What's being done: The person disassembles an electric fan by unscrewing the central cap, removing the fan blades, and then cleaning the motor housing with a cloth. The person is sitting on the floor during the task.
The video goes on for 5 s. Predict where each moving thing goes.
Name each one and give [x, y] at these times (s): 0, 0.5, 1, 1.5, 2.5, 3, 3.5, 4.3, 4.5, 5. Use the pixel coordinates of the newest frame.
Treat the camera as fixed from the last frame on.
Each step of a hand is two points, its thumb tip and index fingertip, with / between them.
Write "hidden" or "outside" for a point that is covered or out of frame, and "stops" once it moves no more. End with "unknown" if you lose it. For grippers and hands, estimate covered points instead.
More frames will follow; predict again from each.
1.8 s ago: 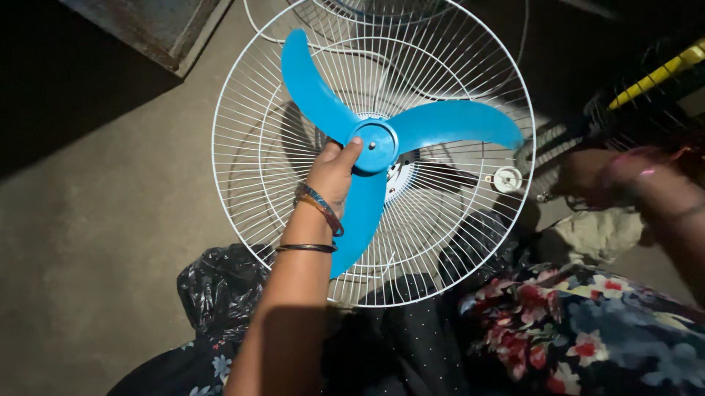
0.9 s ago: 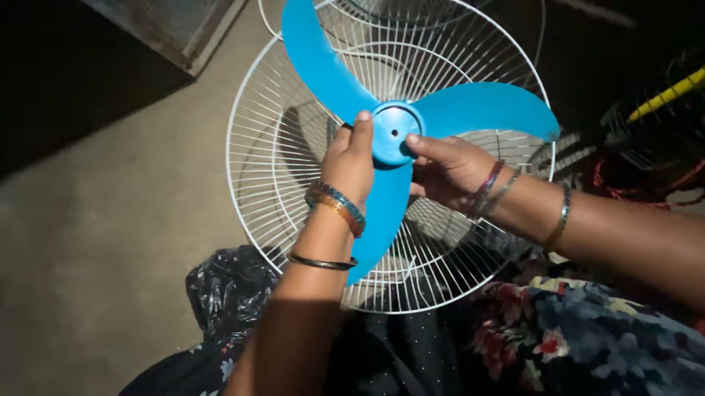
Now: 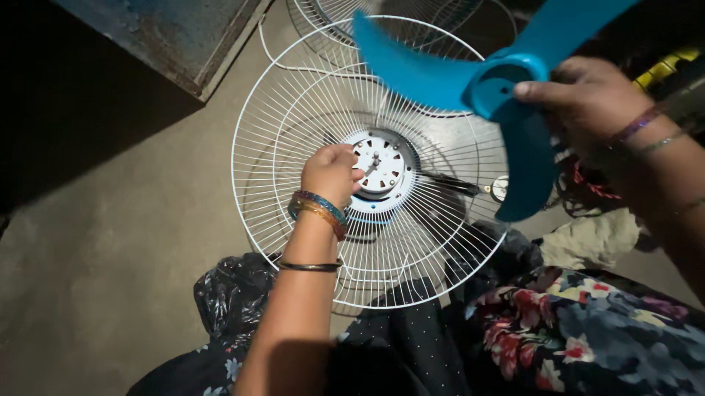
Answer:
blue three-blade fan propeller: [504, 89] [660, 44] [638, 129] [530, 162] [704, 253] [645, 238] [532, 175] stops
left hand: [348, 152]/[354, 148] [374, 152]/[342, 142] [612, 179]/[576, 152] [493, 141]/[499, 149] [614, 221]/[605, 217] [592, 219]/[580, 223] [549, 228]/[538, 224] [378, 168]/[378, 156] [377, 168]/[378, 158] [349, 157]/[345, 160]
right hand: [524, 92]/[523, 88] [672, 60]/[665, 57] [585, 154]/[618, 121] [577, 180]/[579, 146] outside/[704, 241] [663, 248]/[647, 243] [633, 232]/[643, 250] [397, 174]/[393, 159] [394, 172]/[397, 168] [427, 143]/[423, 144]

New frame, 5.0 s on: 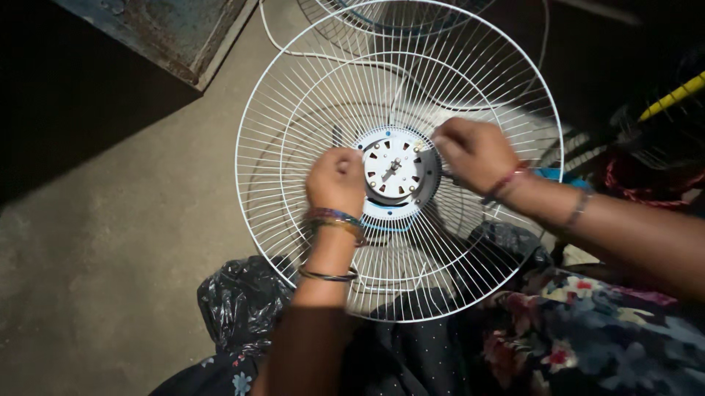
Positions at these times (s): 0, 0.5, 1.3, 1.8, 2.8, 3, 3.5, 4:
white wire rear fan grille: [393, 173] [393, 165] [391, 152] [326, 106] [275, 148] [274, 152] [274, 151] [289, 135]
blue and white fan motor housing: [393, 169] [393, 169] [393, 169] [393, 169] [397, 164] [400, 165] [424, 169] [438, 179]
left hand: [356, 153]/[351, 155] [267, 196]/[257, 188] [248, 198]/[239, 175] [217, 207]/[225, 200] [259, 259]/[277, 247] [265, 265]/[274, 253] [267, 261]/[285, 247] [281, 242]/[292, 228]
right hand: [440, 139]/[436, 139] [527, 131]/[531, 109] [562, 121]/[539, 66] [561, 8]/[480, 7] [438, 142]/[423, 149] [434, 151]/[420, 153] [458, 158]/[446, 159] [473, 172]/[459, 167]

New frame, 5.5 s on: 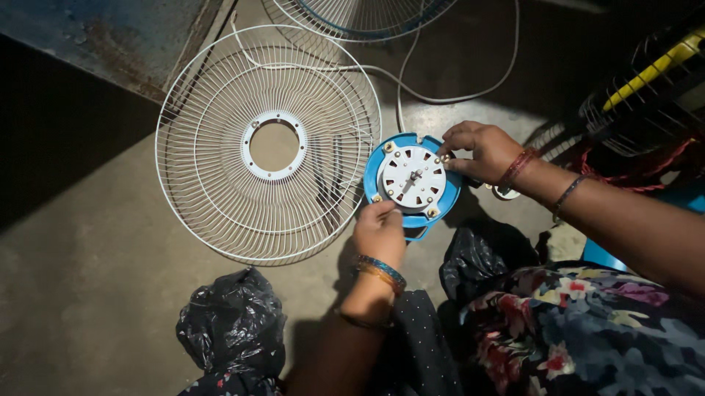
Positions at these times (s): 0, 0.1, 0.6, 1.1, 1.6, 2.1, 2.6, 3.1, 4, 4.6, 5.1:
small brass washer: [445, 157] [445, 158] [434, 210] hidden hidden hidden hidden hidden hidden hidden hidden
small brass washer: [377, 198] [377, 198] [377, 198] [377, 198] [378, 198] [380, 199] [381, 200] [384, 202] [393, 219] [398, 229] [402, 229]
left hand: [397, 212]/[392, 204] [408, 206]/[411, 204] [416, 192]/[434, 189] [412, 220]/[418, 211] [379, 197]/[372, 183] [386, 205]/[378, 196] [387, 204]/[379, 199] [389, 209]/[383, 198] [398, 221]/[409, 220] stops
right hand: [448, 168]/[441, 154] [450, 167]/[443, 153] [451, 211]/[432, 190] [450, 166]/[442, 153] [443, 156]/[429, 142] [408, 149]/[387, 142] [401, 151]/[386, 149] [404, 155]/[389, 152] [448, 219]/[444, 200] [432, 226]/[431, 209] [431, 224]/[436, 214]

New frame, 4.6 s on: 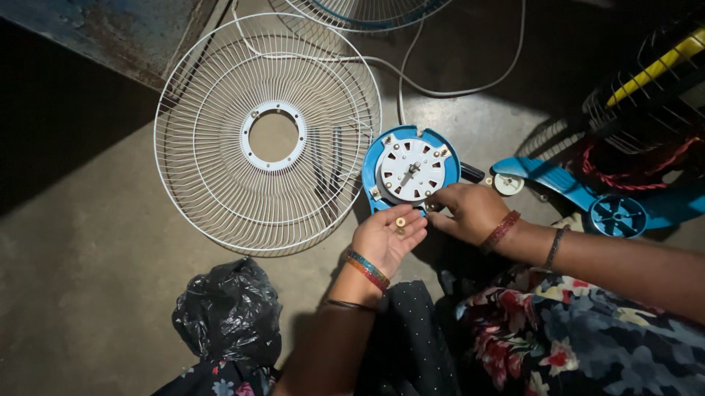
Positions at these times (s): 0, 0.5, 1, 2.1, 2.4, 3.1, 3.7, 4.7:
cream cleaning cloth: [568, 223] [568, 223] [568, 223] [568, 223] [568, 223] [568, 223] [568, 223] [643, 261]
small brass washer: [400, 222] [404, 222] [407, 224] hidden hidden [496, 120] stops
small brass washer: hidden hidden [435, 209] hidden hidden [500, 127] stops
left hand: [394, 210]/[409, 209] [397, 211]/[412, 210] [403, 209]/[417, 211] [462, 164]/[479, 172] [455, 159]/[471, 169] [457, 161]/[475, 172] [458, 169]/[477, 183] [480, 180]/[500, 199]
right hand: [434, 219]/[433, 202] [433, 217]/[438, 207] [440, 215]/[441, 204] [490, 153]/[481, 145] [495, 134]/[497, 130] [502, 131]/[500, 122] [517, 168]/[513, 155] [644, 261]/[652, 255]

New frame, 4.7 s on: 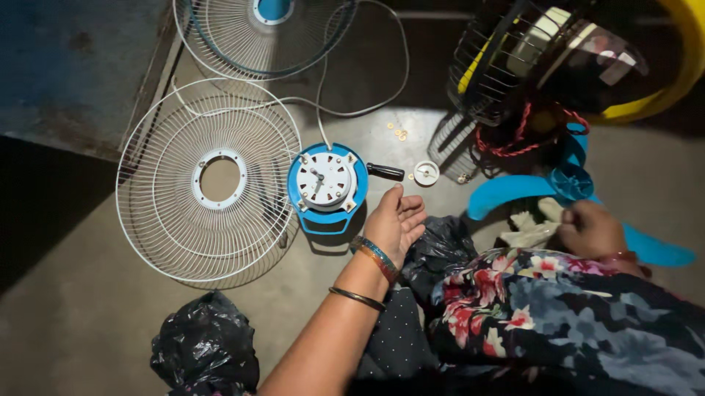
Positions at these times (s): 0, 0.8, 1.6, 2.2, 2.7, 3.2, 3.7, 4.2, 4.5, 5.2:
blue and white fan motor housing: [326, 180] [326, 180] [326, 180] [326, 180] [340, 182] [344, 180] [343, 181] [347, 179] [349, 182] [350, 185]
cream cleaning cloth: [534, 225] [602, 211] [477, 213] [358, 238] [334, 209] [338, 225] [340, 238] [349, 216] [391, 197] [351, 227]
left hand: [395, 187]/[421, 200] [416, 187]/[433, 198] [430, 177]/[436, 160] [391, 191]/[402, 195] [351, 226]/[327, 189] [349, 228]/[329, 186] [331, 232]/[332, 193] [337, 221]/[331, 188] [346, 228]/[327, 192] [347, 233]/[326, 195]
right hand: [562, 227]/[568, 220] [649, 196]/[638, 190] [456, 205]/[425, 130] [402, 216]/[375, 151] [393, 204]/[369, 176] [383, 209]/[370, 186] [373, 229]/[360, 214] [408, 206]/[393, 193] [405, 187]/[398, 176] [394, 230]/[384, 212]

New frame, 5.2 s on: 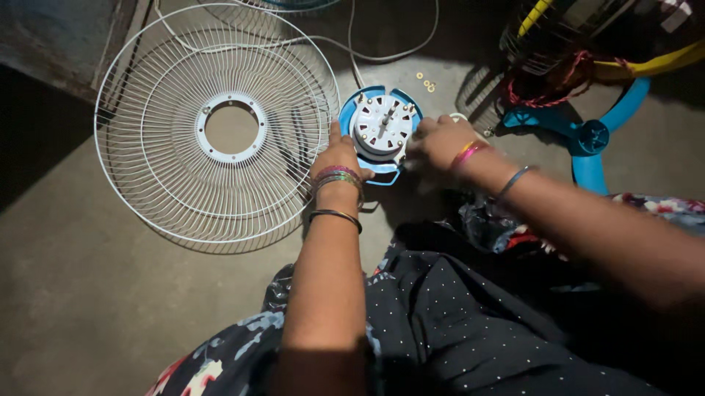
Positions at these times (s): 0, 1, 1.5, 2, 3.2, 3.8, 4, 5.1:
blue and white fan motor housing: [381, 123] [378, 126] [384, 125] [388, 129] [391, 149] [380, 173] [377, 180] [376, 169]
cream cleaning cloth: [430, 143] [454, 133] [452, 168] [440, 181] [408, 90] [418, 114] [406, 129] [427, 100]
left hand: [370, 178]/[346, 140] [366, 163]/[352, 159] [357, 144]/[338, 134] [354, 151]/[342, 129] [351, 161]/[347, 138] [338, 169]/[339, 151] [337, 159]/[339, 153] [334, 142]/[335, 145]
right hand: [422, 172]/[410, 155] [433, 157]/[433, 141] [403, 175]/[408, 166] [393, 199]/[396, 183] [417, 104]/[403, 100] [441, 114]/[415, 105] [418, 124]/[395, 122] [445, 116]/[425, 103]

